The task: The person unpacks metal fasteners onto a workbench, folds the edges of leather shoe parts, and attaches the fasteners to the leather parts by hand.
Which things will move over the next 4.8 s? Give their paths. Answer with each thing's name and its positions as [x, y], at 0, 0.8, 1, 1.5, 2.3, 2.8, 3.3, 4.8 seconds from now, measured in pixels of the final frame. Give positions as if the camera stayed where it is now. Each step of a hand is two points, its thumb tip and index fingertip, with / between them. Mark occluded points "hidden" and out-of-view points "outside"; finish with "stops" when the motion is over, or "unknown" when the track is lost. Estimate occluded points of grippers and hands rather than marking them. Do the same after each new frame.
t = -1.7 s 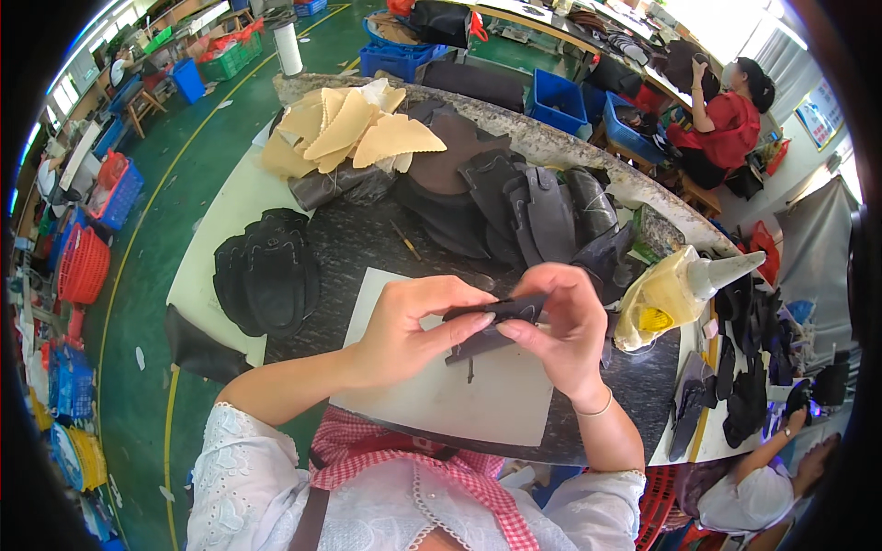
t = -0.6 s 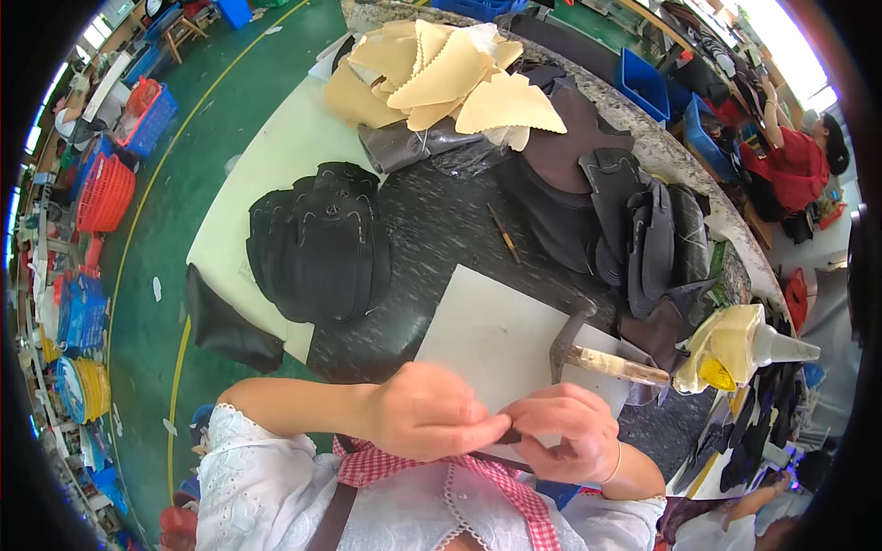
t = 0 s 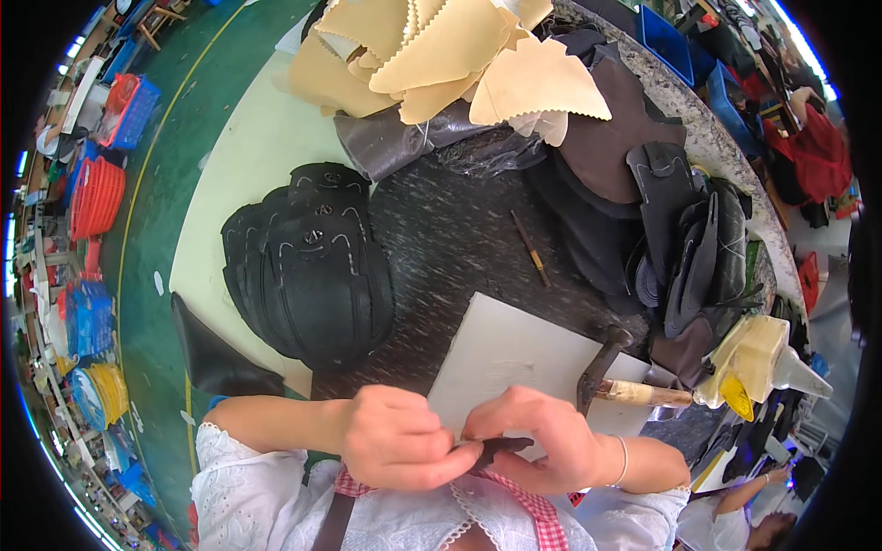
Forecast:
black leather shoe piece: [499, 449] [382, 289] [382, 289] [382, 289] [382, 289] [382, 289] [382, 289] hidden
black leather shoe piece: [693, 262] [693, 262] [693, 262] [693, 262] [700, 329] [614, 422] [605, 423] [377, 311]
small metal fastener: hidden [497, 314] [543, 390] [641, 445] [707, 411] [630, 451] hidden hidden
left hand: [451, 457]/[468, 453] [446, 346]/[462, 328] [531, 396]/[543, 382] [644, 438]/[651, 430] [733, 320]/[743, 294] [620, 437]/[639, 408] [603, 456]/[622, 445] [340, 276]/[322, 241]
right hand: [486, 454]/[480, 433] [510, 317]/[513, 308] [548, 401]/[555, 387] [638, 452]/[660, 444] [700, 420]/[714, 413] [635, 455]/[662, 447] [622, 462]/[652, 453] [398, 295]/[426, 203]

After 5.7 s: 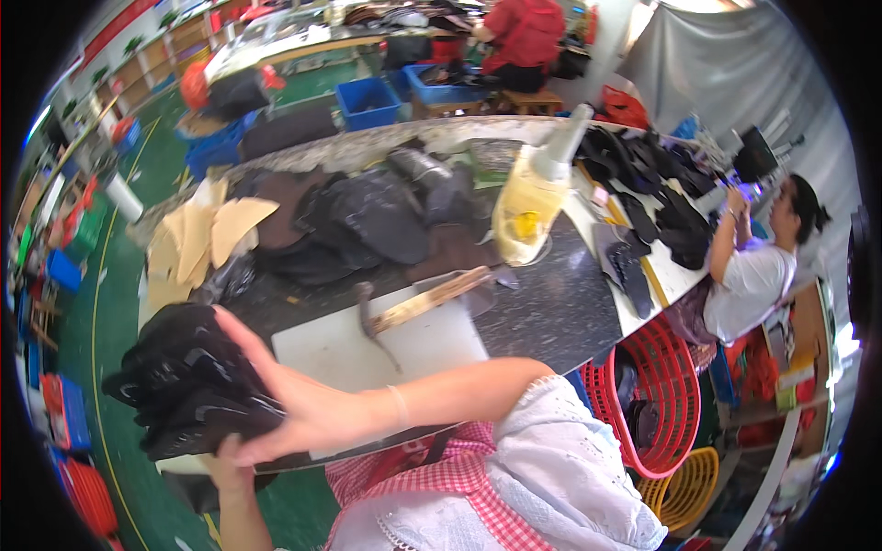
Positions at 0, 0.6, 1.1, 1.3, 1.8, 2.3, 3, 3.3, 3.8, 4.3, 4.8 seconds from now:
stack of black leather shoe pieces: [193, 383] [594, 169] [566, 166] hidden hidden hidden hidden hidden hidden hidden hidden
clear plastic fastener bag: hidden hidden hidden hidden hidden [236, 277] [242, 311] [242, 306] [229, 308] [218, 308] [210, 324]
left hand: [240, 437]/[208, 400] [348, 289]/[352, 266] [295, 249]/[284, 210] [318, 250]/[307, 219] [254, 251]/[239, 220] [240, 297]/[232, 291] [239, 327]/[225, 290] [233, 319]/[224, 290] [232, 294]/[232, 296] [220, 289]/[217, 292] [194, 306]/[202, 307]
right hand: [252, 457]/[226, 308] [598, 175]/[613, 169] [595, 162]/[611, 154] [602, 230]/[606, 214] [314, 212]/[310, 210] [254, 271]/[252, 262] [277, 297]/[268, 281] [294, 296]/[288, 290] [282, 292]/[272, 286] [272, 281]/[267, 277] [244, 248]/[236, 220]

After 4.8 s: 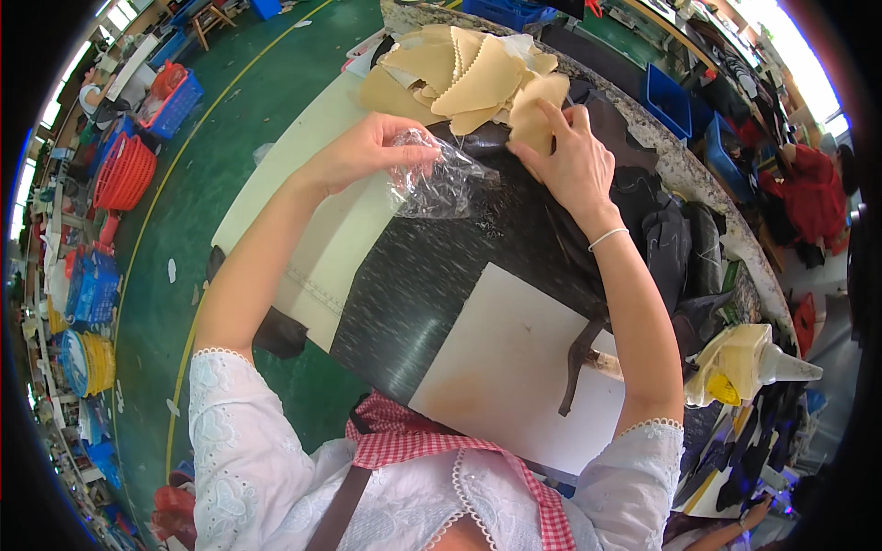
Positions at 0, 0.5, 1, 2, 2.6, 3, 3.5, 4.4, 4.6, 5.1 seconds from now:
clear plastic fastener bag: [436, 182] [285, 363] hidden hidden hidden hidden hidden hidden hidden hidden
black leather shoe piece: [666, 252] [666, 252] [666, 252] [666, 252] [668, 294] [647, 346] [610, 372] [580, 372] [551, 409] [386, 263]
small metal fastener: hidden hidden [504, 275] [651, 348] [675, 338] [665, 356] hidden hidden hidden hidden
left hand: [438, 149]/[440, 155] [282, 319]/[290, 306] [450, 285]/[467, 280] [646, 348]/[646, 358] [655, 288]/[668, 261] [648, 351]/[665, 331] [608, 362]/[633, 356] [578, 368]/[591, 355] [535, 391]/[553, 389] [356, 233]/[350, 214]
right hand: [530, 143]/[544, 109] [528, 188]/[518, 178] [524, 278]/[524, 264] [644, 370]/[664, 352] [674, 344]/[685, 334] [662, 364]/[687, 355] [628, 378]/[657, 357] [589, 368]/[612, 342] [549, 398]/[567, 359] [521, 207]/[523, 187]

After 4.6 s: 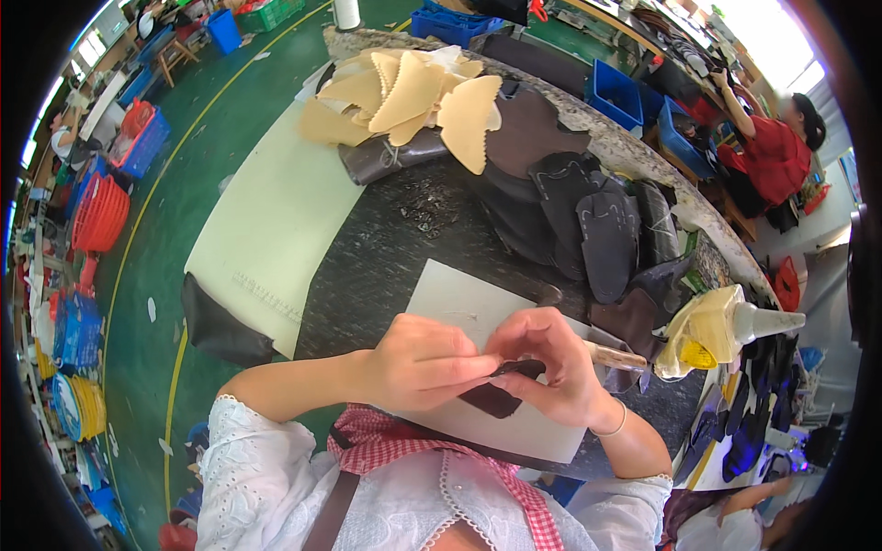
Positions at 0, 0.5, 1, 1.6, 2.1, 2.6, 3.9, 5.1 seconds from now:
black leather shoe piece: [499, 388] [338, 273] [333, 260] [333, 260] [333, 260] [333, 260] [333, 260] hidden
black leather shoe piece: [608, 244] [608, 244] [608, 244] [608, 244] [596, 239] [590, 304] [531, 335] [337, 262]
small metal fastener: hidden hidden [466, 233] [578, 319] [624, 286] [601, 310] hidden hidden
left hand: [480, 372]/[493, 365] [308, 248]/[301, 231] [454, 242]/[470, 235] [572, 338]/[584, 342] [580, 221]/[592, 187] [590, 303]/[609, 274] [525, 323]/[536, 304] [388, 270]/[398, 254]
right hand: [496, 377]/[504, 335] [456, 205]/[456, 186] [472, 241]/[469, 225] [575, 359]/[590, 335] [625, 295]/[629, 285] [604, 321]/[625, 304] [540, 330]/[568, 286] [447, 253]/[442, 242]

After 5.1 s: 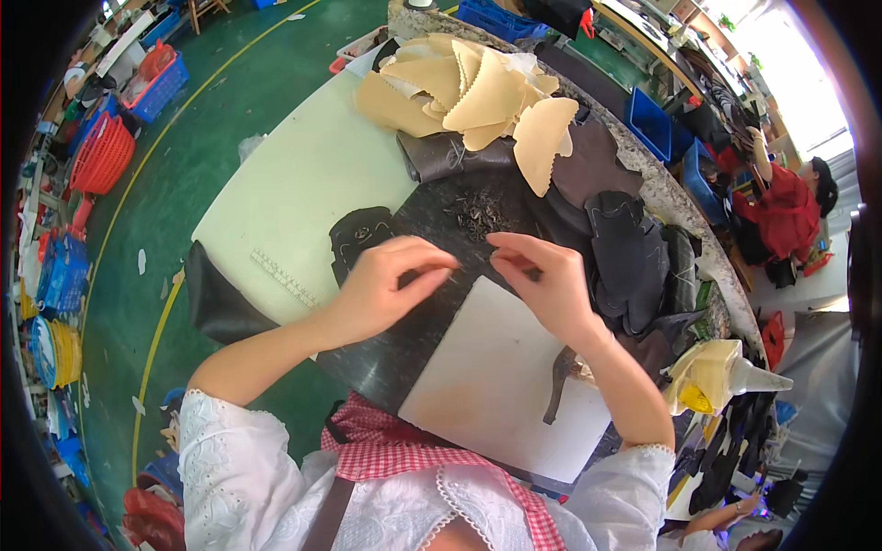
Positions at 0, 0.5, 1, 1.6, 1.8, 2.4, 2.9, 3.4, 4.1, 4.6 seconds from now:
black leather shoe piece: [627, 255] [627, 255] [627, 255] [627, 258] [622, 322] [602, 346] [585, 368] [537, 406] [372, 258] [372, 258]
small metal fastener: hidden [565, 342] [606, 356] [648, 310] [650, 320] [630, 354] hidden hidden hidden hidden
left hand: [439, 280]/[453, 265] [551, 340]/[562, 336] [603, 350]/[606, 352] [617, 244]/[621, 209] [648, 316]/[658, 288] [620, 353]/[639, 334] [592, 352]/[608, 332] [491, 408]/[519, 407] [418, 281]/[429, 254] [566, 351]/[571, 358]
right hand: [497, 270]/[495, 259] [574, 345]/[580, 330] [601, 373]/[625, 352] [649, 313]/[662, 304] [648, 328]/[670, 320] [633, 362]/[660, 346] [606, 368]/[636, 333] [522, 415]/[531, 382] [504, 261]/[511, 252] [579, 360]/[590, 345]

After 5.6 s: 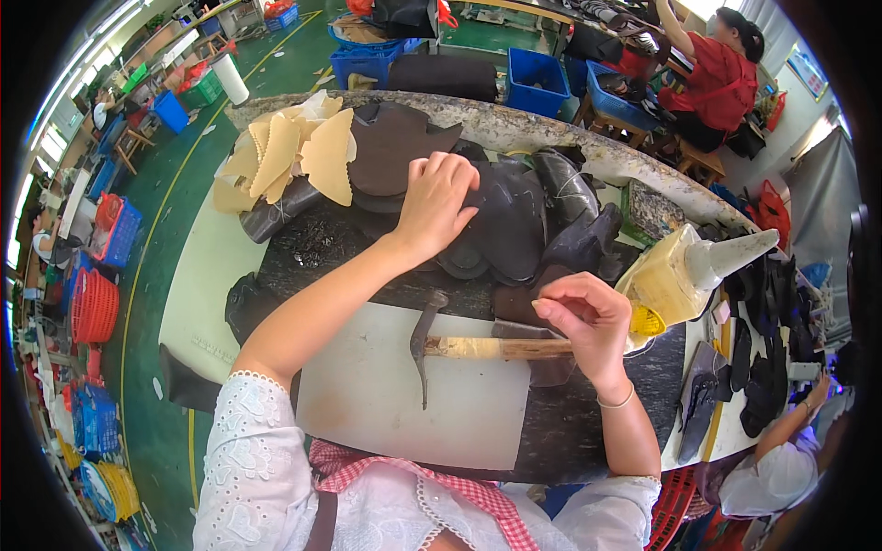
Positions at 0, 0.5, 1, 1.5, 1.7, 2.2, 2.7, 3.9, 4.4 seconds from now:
black leather shoe piece: [507, 220] [502, 217] [461, 293] [437, 336] [428, 339] [415, 365] [352, 352] [372, 368] [365, 388]
small metal fastener: [536, 300] [515, 273] [460, 293] [449, 326] hidden hidden hidden hidden hidden
left hand: [475, 205]/[478, 177] [469, 204]/[459, 188] [445, 307]/[458, 258] [420, 333]/[433, 302] [416, 343]/[427, 315] [408, 322]/[415, 309] [329, 310]/[337, 299] [357, 364]/[364, 344] [356, 375]/[359, 358]
right hand: [539, 302]/[545, 289] [520, 280]/[516, 265] [469, 304]/[487, 283] [459, 335]/[489, 319] [449, 347]/[479, 322] [480, 286]/[484, 276] [465, 280]/[462, 270] [381, 374]/[387, 358] [384, 384]/[398, 365]

